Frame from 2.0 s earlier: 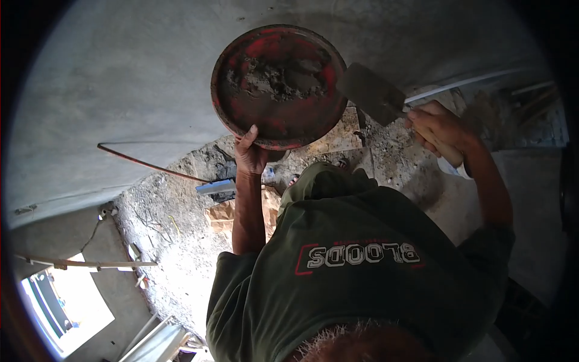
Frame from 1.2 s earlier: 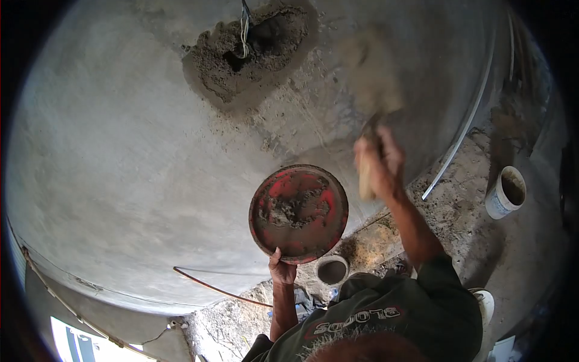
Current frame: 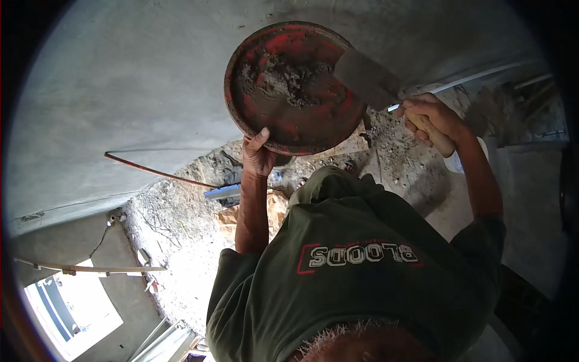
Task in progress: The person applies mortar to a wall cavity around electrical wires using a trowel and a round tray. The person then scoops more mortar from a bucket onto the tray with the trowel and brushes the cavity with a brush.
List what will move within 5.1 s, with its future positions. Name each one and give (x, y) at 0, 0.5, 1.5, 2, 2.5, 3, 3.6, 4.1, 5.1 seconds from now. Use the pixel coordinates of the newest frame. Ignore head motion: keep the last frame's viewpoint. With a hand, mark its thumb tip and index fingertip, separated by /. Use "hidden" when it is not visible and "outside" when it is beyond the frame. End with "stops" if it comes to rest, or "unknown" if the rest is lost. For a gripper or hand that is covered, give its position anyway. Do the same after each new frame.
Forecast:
round red mortar tray: (295, 88) (302, 93) (304, 94) (286, 90) (253, 119) (289, 97) (334, 102) (329, 100) (302, 86)
trowel with wooden handle: (396, 101) (357, 86) (362, 128) (494, 50) outside (386, 86) (351, 118) (372, 119) (393, 54)
left hand: (266, 128)/(265, 103) (277, 130)/(277, 105) (272, 127)/(277, 107) (249, 132)/(251, 109) (230, 172)/(227, 147) (260, 137)/(258, 117) (309, 134)/(302, 110) (303, 130)/(301, 107) (273, 120)/(273, 101)
right hand: (406, 98)/(402, 112) (357, 104)/(370, 100) (379, 134)/(370, 146) (479, 50)/(478, 44) outside (385, 111)/(383, 108) (366, 117)/(358, 133) (390, 118)/(383, 131) (414, 73)/(385, 71)

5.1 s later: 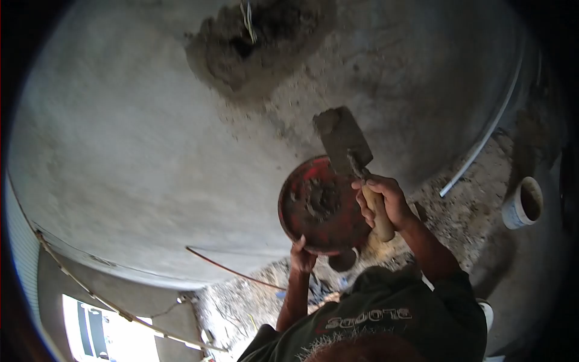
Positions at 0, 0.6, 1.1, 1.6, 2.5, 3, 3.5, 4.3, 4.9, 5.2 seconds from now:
round red mortar tray: (324, 205) (298, 227) (312, 219) (318, 209) (316, 215) (324, 211) (294, 227) (312, 224) (318, 218) (312, 216)
trowel with wooden handle: (356, 167) (370, 85) (360, 170) (364, 232) (386, 212) (362, 209) (501, 107) (375, 142) (319, 59) (355, 183)
left hand: (302, 234)/(305, 219) (281, 268)/(280, 250) (292, 259)/(287, 239) (307, 243)/(303, 226) (302, 246)/(305, 229) (302, 243)/(306, 225) (275, 264)/(276, 247) (293, 259)/(294, 243) (300, 254)/(302, 238) (299, 252)/(297, 238)
right hand: (374, 175)/(357, 183) (351, 81)/(363, 79) (356, 196)/(357, 191) (375, 223)/(378, 238) (388, 204)/(392, 220) (375, 205)/(367, 219) (462, 75)/(482, 77) (369, 161)/(367, 162) (323, 61)/(322, 76) (364, 184)/(375, 193)

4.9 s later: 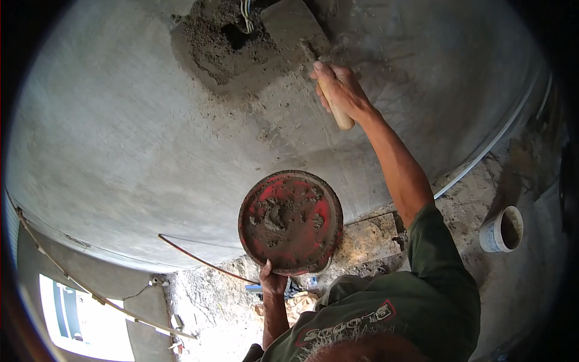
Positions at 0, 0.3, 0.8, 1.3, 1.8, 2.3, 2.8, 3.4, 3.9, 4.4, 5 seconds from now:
round red mortar tray: (290, 223) (285, 220) (306, 227) (305, 233) (306, 229) (303, 232) (278, 239) (283, 238) (284, 234) (292, 226) (294, 225)
trowel with wooden handle: (313, 58) (332, 195) (320, 223) (323, 211) (357, 239) (335, 186) (343, 87) (324, 81) (316, 70) (327, 100) (354, 57)
left hand: (268, 259)/(271, 240) (267, 256)/(267, 240) (293, 254)/(294, 235) (291, 257)/(291, 236) (284, 258)/(289, 236) (275, 260)/(282, 239) (258, 274)/(261, 255) (262, 271)/(265, 255) (263, 268)/(266, 251) (269, 260)/(273, 242) (271, 260)/(275, 242)
right hand: (317, 60)/(313, 77) (341, 198)/(351, 208) (327, 221)/(335, 230) (328, 219)/(340, 220) (362, 237)/(372, 245) (341, 204)/(328, 208) (333, 106)/(346, 101) (328, 94)/(324, 104) (322, 74)/(324, 91) (335, 109)/(342, 117) (360, 62)/(360, 74)

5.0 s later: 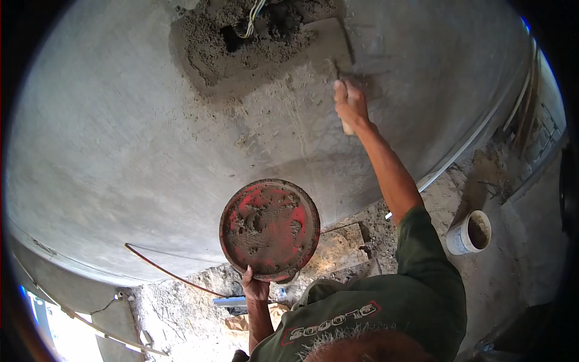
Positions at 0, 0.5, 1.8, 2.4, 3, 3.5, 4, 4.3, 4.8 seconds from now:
round red mortar tray: (270, 230) (258, 237) (222, 257) (196, 269) (201, 266) (204, 266) (211, 267) (201, 270) (200, 266)
trowel with wooden handle: (336, 72) (342, 76) (290, 127) (311, 152) (237, 142) (296, 13) outside outside outside
left hand: (249, 264)/(251, 247) (242, 274)/(241, 257) (216, 295)/(213, 282) (190, 303)/(191, 289) (194, 299)/(195, 286) (200, 301)/(200, 287) (204, 302)/(203, 288) (195, 305)/(195, 290) (193, 303)/(194, 287)
right hand: (341, 77)/(338, 88) (337, 88)/(338, 97) (287, 138)/(291, 137) (312, 159)/(315, 168) (236, 162)/(244, 160) (287, 6)/(299, 16) outside outside outside

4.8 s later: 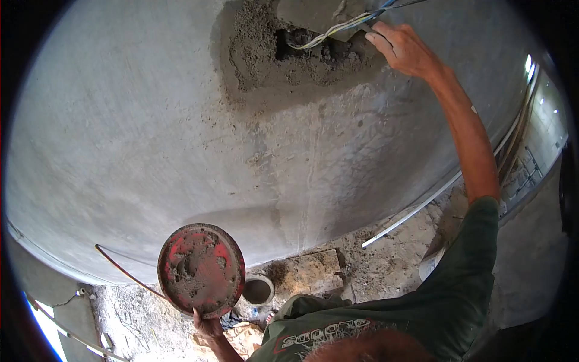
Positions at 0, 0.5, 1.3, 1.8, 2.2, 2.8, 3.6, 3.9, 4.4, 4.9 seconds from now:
trowel with wooden handle: (357, 25) (370, 125) (263, 76) (262, 91) (272, 93) (269, 131) (281, 129) (258, 126) (282, 120) (304, 120)
right hand: (370, 35)/(379, 35) (369, 136)/(370, 150) (267, 76)/(265, 88) (266, 97)/(259, 107) (274, 98)/(272, 110) (271, 145)/(280, 152) (281, 140)/(283, 147) (265, 135)/(269, 142) (282, 129)/(280, 142) (307, 126)/(300, 138)

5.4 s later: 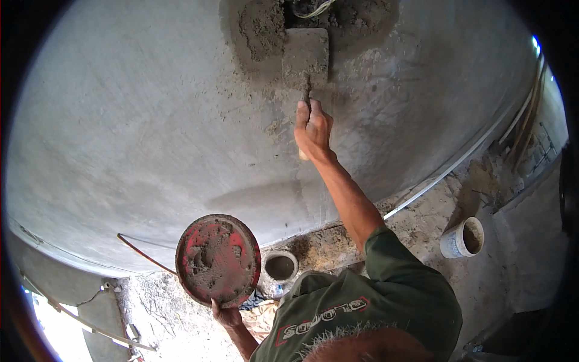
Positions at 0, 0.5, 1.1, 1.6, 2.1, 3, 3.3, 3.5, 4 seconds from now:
round red mortar tray: (218, 261) (219, 261) (220, 261) (219, 261) (220, 260) (237, 262) (220, 261) (219, 262) (217, 267)
trowel with wooden handle: (307, 89) (297, 96) (294, 83) (291, 70) (336, 104) (373, 41) (272, 86) (272, 70) (292, 54)
right hand: (301, 102)/(303, 106) (298, 107)/(301, 114) (293, 92)/(299, 98) (289, 78)/(296, 89) (338, 115)/(340, 122) (371, 51)/(375, 69) (279, 103)/(286, 116) (279, 79)/(287, 90) (290, 63)/(289, 75)

